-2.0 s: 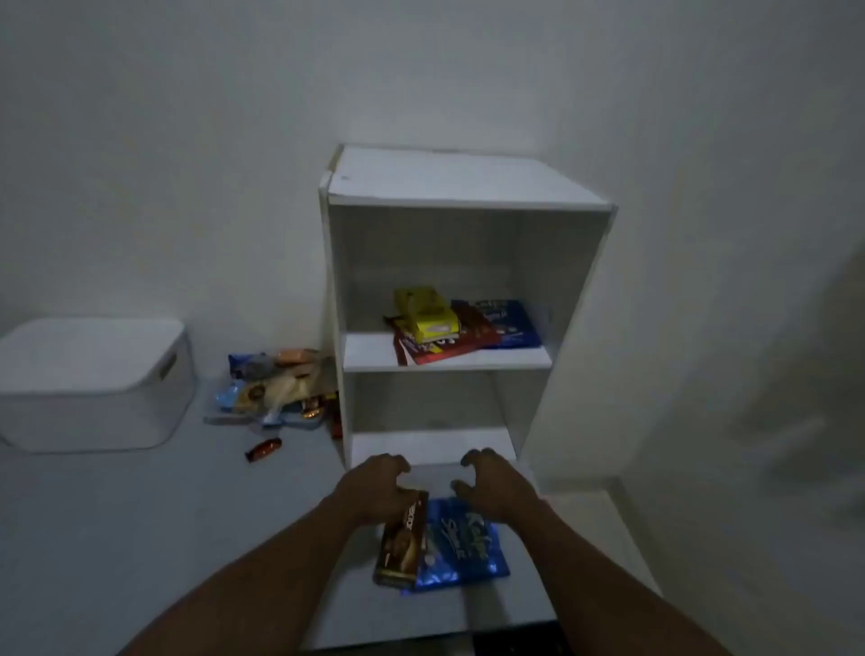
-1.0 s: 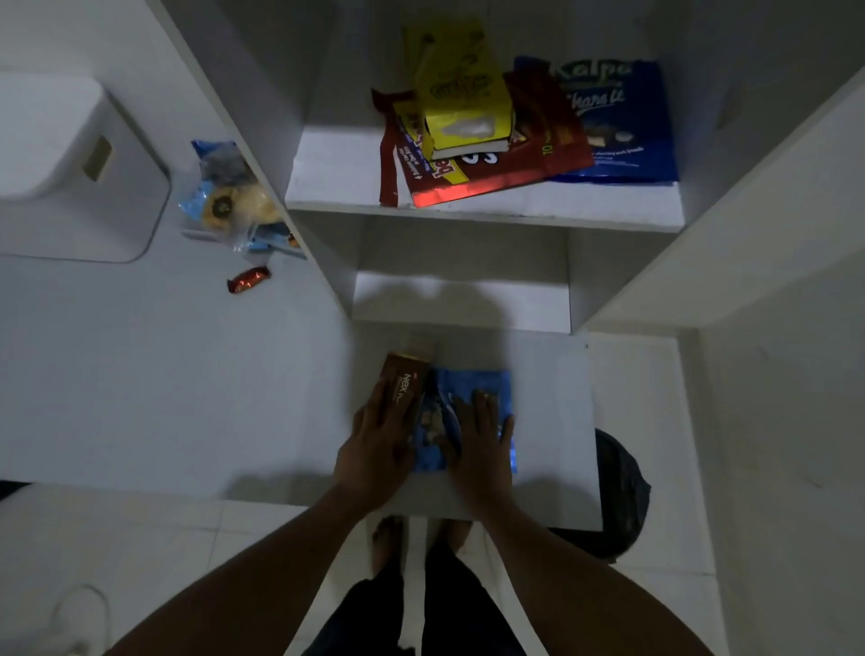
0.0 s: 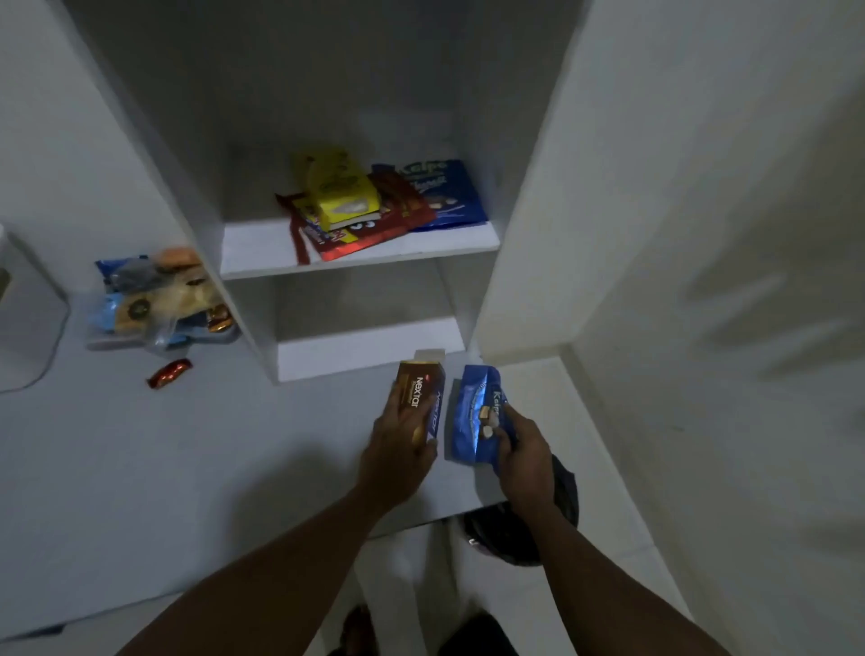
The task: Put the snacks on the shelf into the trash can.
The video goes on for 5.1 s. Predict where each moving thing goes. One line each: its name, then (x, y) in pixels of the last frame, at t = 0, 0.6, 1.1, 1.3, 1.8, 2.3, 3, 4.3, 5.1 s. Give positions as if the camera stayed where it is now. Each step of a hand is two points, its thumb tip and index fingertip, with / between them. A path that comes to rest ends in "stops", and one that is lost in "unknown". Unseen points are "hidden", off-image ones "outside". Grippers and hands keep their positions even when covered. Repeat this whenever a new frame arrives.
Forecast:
brown snack box: (420, 398) (582, 432) (545, 499) (531, 511) (510, 474) hidden hidden hidden hidden
blue snack packet: (477, 415) (593, 448) (563, 510) (542, 522) (496, 491) stops
yellow snack box: (339, 188) (339, 188) (339, 188) (339, 188) (339, 188) (339, 188) (340, 183) (314, 176) (317, 181)
red and blue snack packets: (392, 214) (392, 214) (392, 214) (392, 214) (392, 214) (392, 214) (398, 205) (393, 212) (373, 208)
left hand: (435, 440)/(429, 388) (601, 464)/(591, 424) (563, 516)/(540, 504) (539, 516)/(524, 509) (542, 508)/(525, 503) (553, 390)/(528, 378) (378, 192)/(345, 168) (350, 185)/(325, 217) (351, 205)/(323, 188)
right hand: (502, 430)/(505, 408) (637, 454)/(629, 443) (597, 503)/(587, 493) (569, 509)/(558, 499) (575, 493)/(567, 485) (576, 374)/(564, 359) (437, 166)/(431, 155) (410, 182)/(426, 178) (379, 226)/(379, 178)

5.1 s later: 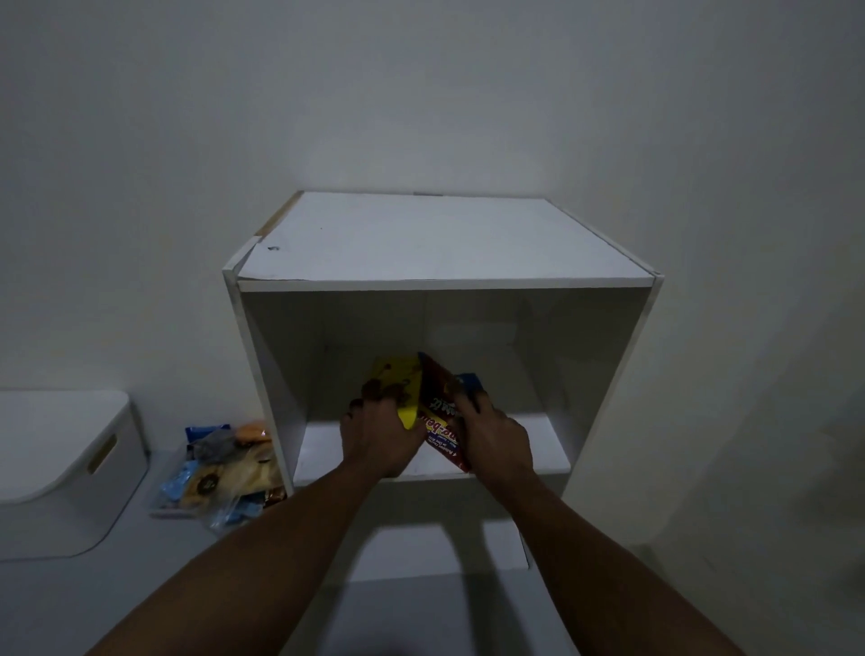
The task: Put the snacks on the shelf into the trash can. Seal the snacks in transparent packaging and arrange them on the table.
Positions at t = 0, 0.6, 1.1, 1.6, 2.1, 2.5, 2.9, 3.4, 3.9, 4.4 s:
yellow snack box: (397, 387) (403, 378) (435, 417) outside outside outside outside outside outside hidden
red and blue snack packets: (445, 413) (461, 400) (512, 446) outside outside outside outside outside outside hidden
left hand: (427, 419)/(403, 397) (426, 414)/(407, 392) (469, 454)/(431, 402) outside/(616, 630) outside outside outside outside outside (623, 616)/(570, 576)
right hand: (450, 436)/(455, 391) (476, 404)/(477, 378) (533, 449)/(541, 415) outside/(744, 639) outside outside outside outside outside (652, 578)/(634, 554)

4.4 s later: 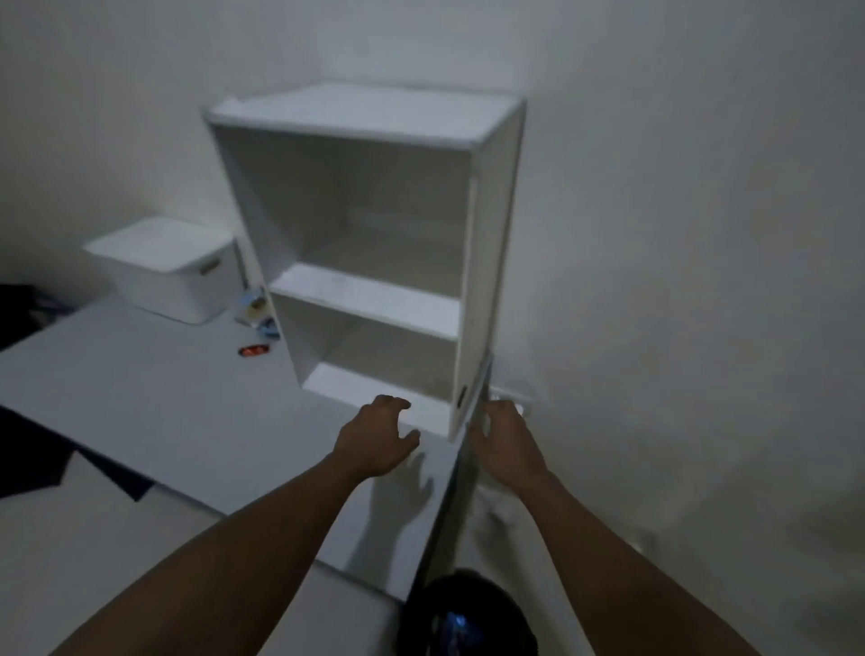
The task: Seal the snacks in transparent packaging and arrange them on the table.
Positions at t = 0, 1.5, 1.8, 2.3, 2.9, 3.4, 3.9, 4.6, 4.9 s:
clear pouch of small golden snacks: (253, 308) (253, 308) (253, 308) (259, 304) (221, 267) (186, 203) (172, 184) stops
left hand: (421, 430)/(407, 400) (206, 313)/(208, 303) (237, 297)/(246, 291) (261, 294)/(278, 289) (222, 242)/(214, 241) (175, 164)/(183, 169) (160, 143)/(167, 145) (156, 139)/(155, 140) (155, 139)/(158, 141)
right hand: (472, 429)/(477, 417) (235, 310)/(243, 312) (251, 311)/(250, 313) (250, 326)/(246, 321) (233, 255)/(228, 250) (184, 160)/(198, 161) (177, 143)/(175, 144) (163, 141)/(172, 145) (162, 143)/(165, 144)

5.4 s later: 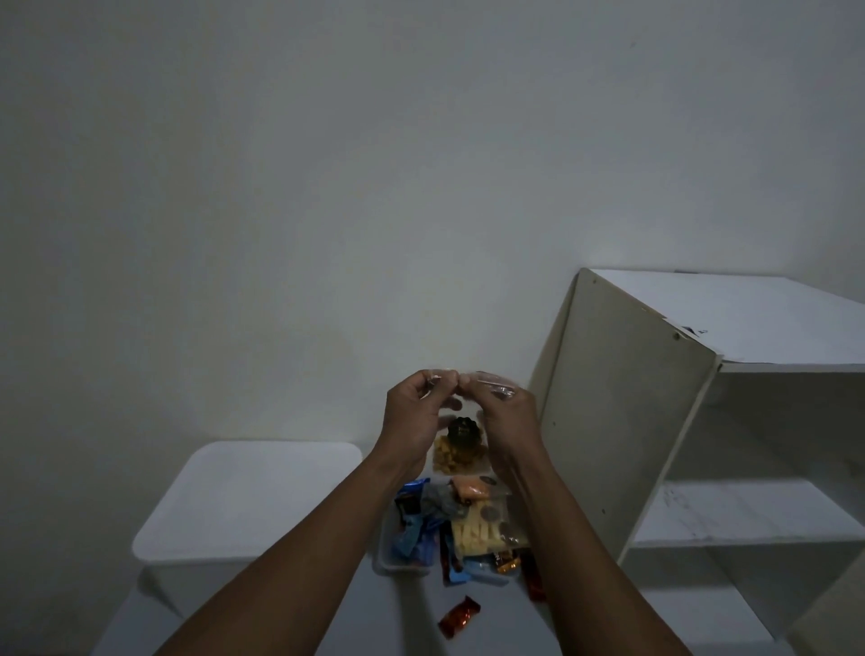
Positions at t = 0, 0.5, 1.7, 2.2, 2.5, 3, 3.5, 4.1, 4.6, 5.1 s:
clear pouch of small golden snacks: (462, 430) (454, 418) (455, 408) (454, 412) (453, 403) (446, 406) (449, 402) (440, 430) (444, 438) (442, 443)
left hand: (454, 375)/(461, 379) (437, 361)/(445, 375) (431, 346)/(438, 354) (434, 353)/(447, 360) (424, 344)/(437, 351) (433, 348)/(446, 352) (434, 343)/(444, 349) (428, 375)/(409, 381) (446, 404)/(453, 409) (440, 414)/(448, 418)
right hand: (462, 377)/(457, 376) (453, 369)/(453, 366) (451, 356)/(449, 357) (447, 359)/(441, 358) (453, 352)/(452, 351) (447, 351)/(439, 351) (483, 347)/(475, 348) (466, 381)/(461, 382) (457, 398)/(446, 408) (454, 402)/(445, 417)

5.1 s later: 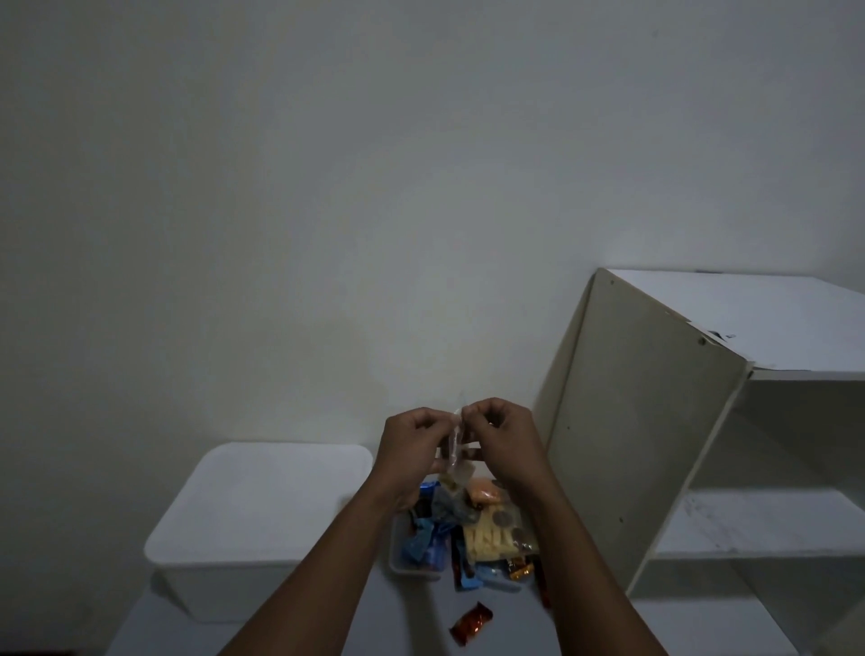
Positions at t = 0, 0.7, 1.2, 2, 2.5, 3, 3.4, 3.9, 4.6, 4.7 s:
clear pouch of small golden snacks: (456, 449) (455, 456) (450, 459) (438, 449) (471, 556) outside outside outside stops
clear pouch of yellow sticks: (496, 533) (496, 533) (496, 533) (496, 533) (496, 533) (496, 533) (496, 533) (496, 533) (518, 486) (522, 481)
left hand: (453, 419)/(461, 424) (451, 424)/(451, 412) (443, 419)/(449, 422) (428, 405)/(433, 408) (462, 562)/(459, 528) outside outside outside/(477, 654) (508, 540)/(494, 522) (515, 536)/(503, 522)
right hand: (467, 407)/(458, 423) (465, 438)/(456, 420) (461, 442)/(451, 438) (461, 431)/(455, 427) (503, 527)/(495, 527) outside outside (516, 635)/(527, 631) (553, 522)/(548, 521) (559, 510)/(551, 514)

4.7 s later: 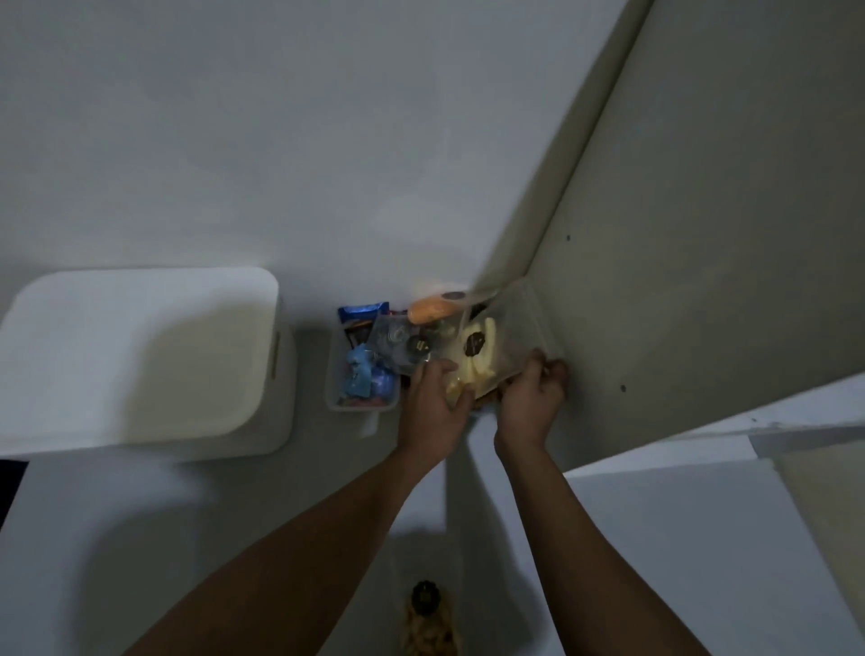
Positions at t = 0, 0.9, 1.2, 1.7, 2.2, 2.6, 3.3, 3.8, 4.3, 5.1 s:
clear pouch of yellow sticks: (478, 348) (257, 599) outside outside (163, 620) (159, 596) (155, 620) (175, 620) (106, 613) (182, 636)
left hand: (472, 385)/(458, 367) (336, 332)/(352, 309) (284, 321)/(301, 298) (278, 309)/(293, 308) (276, 302)/(287, 309) (210, 265)/(232, 285) (250, 302)/(267, 309) (286, 331)/(302, 342) (175, 300)/(196, 314) (207, 304)/(219, 315)
right hand: (533, 355)/(523, 361) (446, 315)/(419, 340) (417, 300)/(383, 332) (361, 310)/(338, 321) (339, 308)/(345, 304) (353, 301)/(357, 290) (346, 328)/(348, 328) (307, 331)/(331, 368) (355, 336)/(385, 378) (380, 299)/(373, 314)

